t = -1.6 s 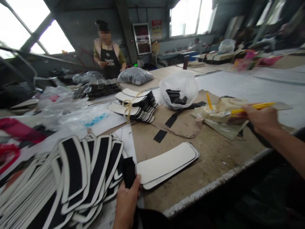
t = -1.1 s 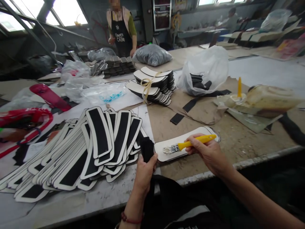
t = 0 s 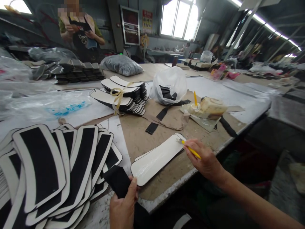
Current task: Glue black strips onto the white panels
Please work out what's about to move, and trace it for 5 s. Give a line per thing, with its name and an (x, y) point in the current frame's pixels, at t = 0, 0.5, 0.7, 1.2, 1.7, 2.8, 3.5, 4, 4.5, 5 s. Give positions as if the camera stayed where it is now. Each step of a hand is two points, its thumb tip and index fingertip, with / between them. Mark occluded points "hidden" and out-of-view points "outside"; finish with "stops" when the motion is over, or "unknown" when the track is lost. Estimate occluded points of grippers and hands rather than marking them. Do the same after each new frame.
yellow glue brush: (190, 148) (179, 167) (167, 179) (196, 158) (171, 198) (180, 160) (153, 159) (177, 152) (183, 143) (183, 144)
bunch of black strips: (119, 183) (118, 183) (120, 185) (102, 206) (136, 203) (112, 211) (117, 178) (117, 176) (117, 177) (118, 173)
black strip: hidden hidden hidden hidden hidden (169, 167) (157, 168) (159, 164) (157, 162) (159, 160)
left hand: (137, 178)/(133, 180) (137, 180)/(132, 181) (138, 179)/(134, 180) (115, 192)/(123, 191) (153, 202)/(163, 221) (134, 200)/(137, 205) (134, 172)/(133, 179) (135, 172)/(130, 177) stops
right hand: (186, 149)/(182, 148) (178, 168)/(170, 164) (167, 180)/(161, 177) (199, 144)/(195, 153) (148, 201)/(151, 202) (165, 162)/(172, 167) (143, 166)/(148, 169) (167, 157)/(171, 159) (172, 145)/(175, 145) (172, 146)/(176, 146)

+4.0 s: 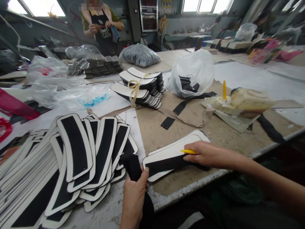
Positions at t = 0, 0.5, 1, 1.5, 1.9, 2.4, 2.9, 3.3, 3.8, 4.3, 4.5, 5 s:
yellow glue brush: (196, 153) (204, 144) (203, 144) (204, 144) (216, 139) (224, 151) (226, 173) (226, 166) (218, 169) (184, 150) (193, 145) (185, 150)
bunch of black strips: (132, 167) (133, 168) (134, 164) (135, 162) (133, 167) (124, 179) (122, 187) (117, 189) (118, 188) (30, 225) (84, 214) (139, 160)
white panel: (174, 159) (174, 159) (174, 159) (174, 159) (174, 154) (177, 160) (175, 172) (168, 172) (176, 164) (120, 149) (84, 151) (84, 151)
black strip: (174, 162) (170, 159) (173, 158) (172, 158) (171, 154) (177, 155) (175, 165) (167, 168) (177, 162) (121, 148) (84, 151) (84, 151)
left hand: (150, 166)/(145, 169) (152, 166)/(145, 170) (150, 164)/(145, 169) (151, 164)/(145, 168) (150, 166)/(144, 173) (138, 174)/(140, 181) (138, 189)/(136, 184) (137, 188)/(135, 183) (133, 187)/(132, 182) (62, 206)/(64, 212) (107, 196)/(111, 201) (153, 162)/(150, 164)
right hand: (184, 157)/(189, 160) (189, 144)/(193, 144) (190, 145)/(194, 145) (190, 144)/(194, 144) (203, 136)/(207, 139) (201, 142)/(210, 148) (210, 152)/(215, 156) (205, 155)/(213, 163) (206, 153)/(213, 159) (169, 132)/(169, 146) (186, 122)/(179, 134) (190, 137)/(180, 146)

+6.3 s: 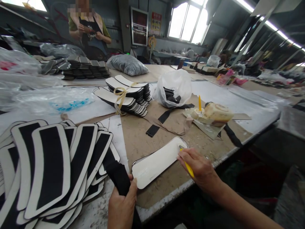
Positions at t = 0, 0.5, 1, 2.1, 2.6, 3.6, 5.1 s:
yellow glue brush: (187, 163) (187, 164) (173, 205) hidden (153, 159) (150, 162) (184, 144)
bunch of black strips: (119, 178) (115, 179) (141, 204) (117, 203) (121, 175) (123, 172) (110, 185)
left hand: (137, 177)/(132, 179) (125, 181)/(127, 179) (160, 207)/outside (137, 199)/(135, 202) (135, 176)/(132, 179) (137, 171)/(132, 180) (132, 182)/(123, 189)
right hand: (179, 160)/(176, 159) (190, 152)/(180, 158) (151, 202)/(155, 207) unknown

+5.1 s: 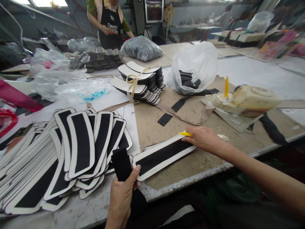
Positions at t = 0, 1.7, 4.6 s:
yellow glue brush: (198, 135) (211, 161) (273, 96)
bunch of black strips: (122, 165) (106, 186) (127, 158)
white panel: (164, 156) (162, 168) (93, 138)
black strip: (164, 156) (165, 161) (94, 138)
left hand: (140, 165)/(134, 170) (120, 185)/(123, 195) (142, 154)/(142, 156)
right hand: (184, 138)/(189, 137) (193, 150)/(201, 156) (267, 91)/(261, 99)

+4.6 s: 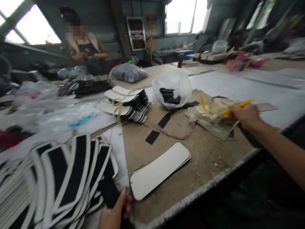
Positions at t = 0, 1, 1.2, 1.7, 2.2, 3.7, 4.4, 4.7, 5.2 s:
yellow glue brush: (234, 108) (170, 166) (181, 159) (188, 159) (174, 176) (182, 199) outside outside (160, 174)
bunch of black strips: (110, 193) (118, 192) (118, 192) (117, 192) (117, 193) (109, 228) outside outside (105, 211)
black strip: hidden hidden hidden hidden hidden hidden outside (160, 227) (159, 194)
left hand: (126, 184)/(128, 186) (133, 193)/(133, 207) (133, 192)/(133, 206) (132, 192)/(133, 209) (132, 193)/(135, 209) (125, 228)/outside outside outside (120, 208)/(124, 209)
right hand: (229, 104)/(227, 111) (165, 163)/(167, 163) (177, 156)/(177, 156) (184, 159)/(180, 155) (172, 179)/(166, 175) (178, 186)/(173, 193) (145, 219)/(154, 219) (162, 213)/(168, 214) (146, 183)/(156, 185)

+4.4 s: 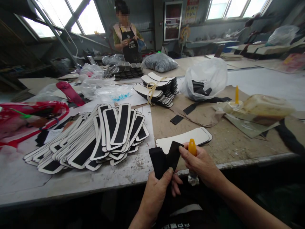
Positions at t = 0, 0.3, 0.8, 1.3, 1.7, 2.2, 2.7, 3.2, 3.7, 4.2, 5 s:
yellow glue brush: (193, 160) (197, 167) (188, 135) (173, 137) (172, 139) (173, 140) (208, 133) (205, 131) (212, 129) (221, 132) (224, 137)
bunch of black strips: (160, 164) (173, 172) (144, 148) (148, 143) (149, 143) (149, 142) (148, 144) (148, 144) (147, 144) (144, 144) (143, 151)
white panel: (183, 140) (183, 140) (183, 140) (183, 140) (183, 140) (183, 140) (183, 140) (183, 140) (183, 140) (179, 143) (180, 149)
black strip: (173, 160) (185, 162) (186, 145) (177, 145) (176, 146) (176, 146) (177, 143) (175, 143) (177, 143) (179, 144) (180, 150)
left hand: (173, 166)/(178, 172) (186, 177)/(191, 191) (155, 149)/(155, 153) (159, 145)/(157, 149) (159, 145)/(157, 148) (160, 144)/(157, 149) (160, 145)/(155, 150) (160, 145)/(156, 152) (160, 145)/(155, 151) (159, 146)/(153, 151) (157, 153)/(152, 161)
right hand: (178, 150)/(182, 155) (189, 153)/(191, 158) (176, 138)/(183, 142) (165, 140)/(168, 143) (165, 140)/(167, 142) (167, 143)/(169, 142) (195, 132)/(199, 134) (191, 132)/(198, 133) (203, 125)/(206, 128) (205, 126)/(208, 132) (206, 132)/(215, 139)

